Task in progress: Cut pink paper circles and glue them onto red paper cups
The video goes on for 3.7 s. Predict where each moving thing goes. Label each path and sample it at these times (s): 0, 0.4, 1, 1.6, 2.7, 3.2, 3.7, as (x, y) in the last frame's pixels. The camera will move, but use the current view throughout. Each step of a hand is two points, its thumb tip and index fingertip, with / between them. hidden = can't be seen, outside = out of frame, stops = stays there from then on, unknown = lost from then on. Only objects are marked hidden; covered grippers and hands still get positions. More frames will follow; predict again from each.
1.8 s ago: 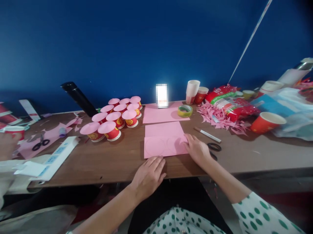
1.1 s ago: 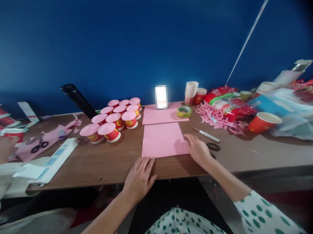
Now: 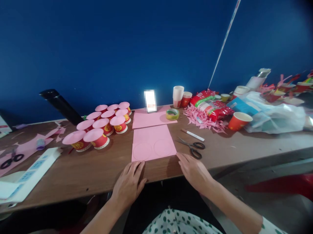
pink paper sheet with traced circles: (153, 142) (153, 142) (155, 146) (158, 147) (156, 158) (157, 167) (156, 170)
black-handled scissors: (192, 148) (192, 148) (196, 148) (198, 148) (190, 205) (187, 212) (184, 221)
left hand: (144, 177)/(145, 162) (145, 167)/(148, 158) (155, 151)/(153, 142) (159, 146)/(155, 143) (134, 161)/(132, 161) (135, 179)/(129, 170) (139, 184)/(134, 177)
right hand: (182, 161)/(176, 154) (197, 154)/(192, 146) (198, 152)/(195, 146) (202, 153)/(197, 148) (199, 229)/(184, 210) unknown

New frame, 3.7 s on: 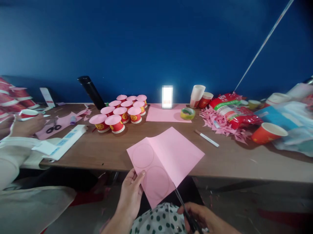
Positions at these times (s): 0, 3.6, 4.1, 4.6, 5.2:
pink paper sheet with traced circles: (164, 162) (168, 137) (178, 124) (180, 126) (181, 129)
black-handled scissors: (187, 213) hidden (204, 125) stops
left hand: (146, 171)/(142, 164) (153, 120)/(155, 122) (162, 112)/(165, 113) (171, 118)/(175, 109) (173, 125)/(172, 131)

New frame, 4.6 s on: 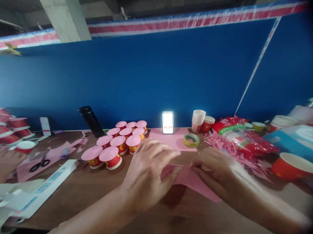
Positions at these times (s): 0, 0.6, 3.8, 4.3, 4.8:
pink paper sheet with traced circles: (191, 181) (193, 186) (185, 215) (174, 204) (191, 191)
left hand: (178, 167)/(181, 154) (181, 178)/(180, 186) unknown
right hand: (199, 166)/(197, 173) (206, 181)/(206, 188) (190, 160)/(186, 154) (186, 156)/(183, 152) (178, 154)/(177, 154)

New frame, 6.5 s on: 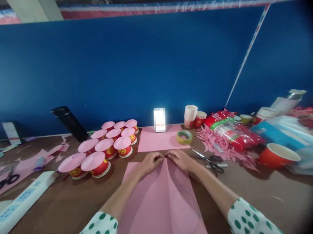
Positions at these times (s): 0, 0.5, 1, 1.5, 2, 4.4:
pink paper sheet with traced circles: (164, 197) (163, 193) (161, 192) (161, 193) (161, 193) (155, 197)
left hand: (163, 158)/(165, 162) (165, 159)/(165, 162) (164, 159)/(166, 162) (164, 160)/(165, 162) (165, 158)/(166, 161) (167, 222)/(171, 221)
right hand: (169, 155)/(164, 156) (170, 160)/(168, 160) (167, 159)/(167, 161) (167, 160)/(168, 162) (168, 157)/(168, 158) unknown

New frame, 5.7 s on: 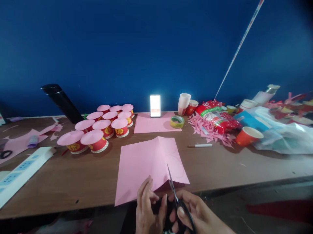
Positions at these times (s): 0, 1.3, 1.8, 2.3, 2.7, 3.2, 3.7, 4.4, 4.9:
pink paper sheet with traced circles: (150, 164) (149, 162) (149, 161) (147, 158) (149, 150) (153, 167) (156, 173) (156, 170) (156, 171)
black-handled scissors: (177, 200) (174, 199) (175, 199) (174, 199) (177, 189) (190, 202) (200, 213) (197, 211) (198, 211)
left hand: (161, 196)/(153, 182) (170, 177)/(155, 162) (172, 176)/(159, 166) (163, 175)/(162, 170) (162, 164)/(163, 165) (180, 192)/(183, 184) (183, 198)/(187, 192) (181, 194)/(185, 192) (181, 193)/(186, 192)
right hand: (177, 210)/(170, 206) (172, 214)/(168, 205) (172, 217)/(170, 204) (171, 212)/(170, 204) (177, 198)/(171, 191) unknown

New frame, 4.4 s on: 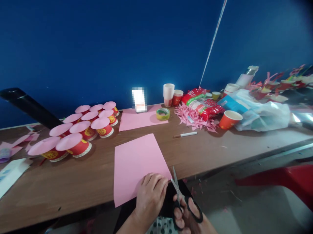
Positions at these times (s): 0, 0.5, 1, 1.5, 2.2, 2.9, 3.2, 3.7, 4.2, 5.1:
pink paper sheet with traced circles: (139, 166) (139, 166) (139, 166) (139, 165) (138, 165) (135, 167) (125, 168) (122, 170) stops
black-handled scissors: (181, 196) (182, 197) (182, 196) (182, 199) (178, 192) (173, 190) (161, 193) (159, 191) (160, 190) (159, 188)
left hand: (164, 184)/(169, 182) (164, 183)/(169, 181) (164, 184)/(168, 182) (164, 184)/(169, 182) (162, 184)/(168, 180) (159, 186)/(165, 182) (146, 188)/(152, 184) (145, 178)/(149, 173) (145, 178)/(148, 162) (146, 178)/(148, 162)
right hand: (189, 197)/(175, 201) (189, 197)/(178, 201) (190, 197)/(179, 200) (189, 199)/(178, 202) (185, 191)/(174, 198) (180, 190)/(171, 194) (169, 193)/(155, 199) (166, 191)/(154, 198) (166, 191)/(155, 197) (165, 187)/(157, 194)

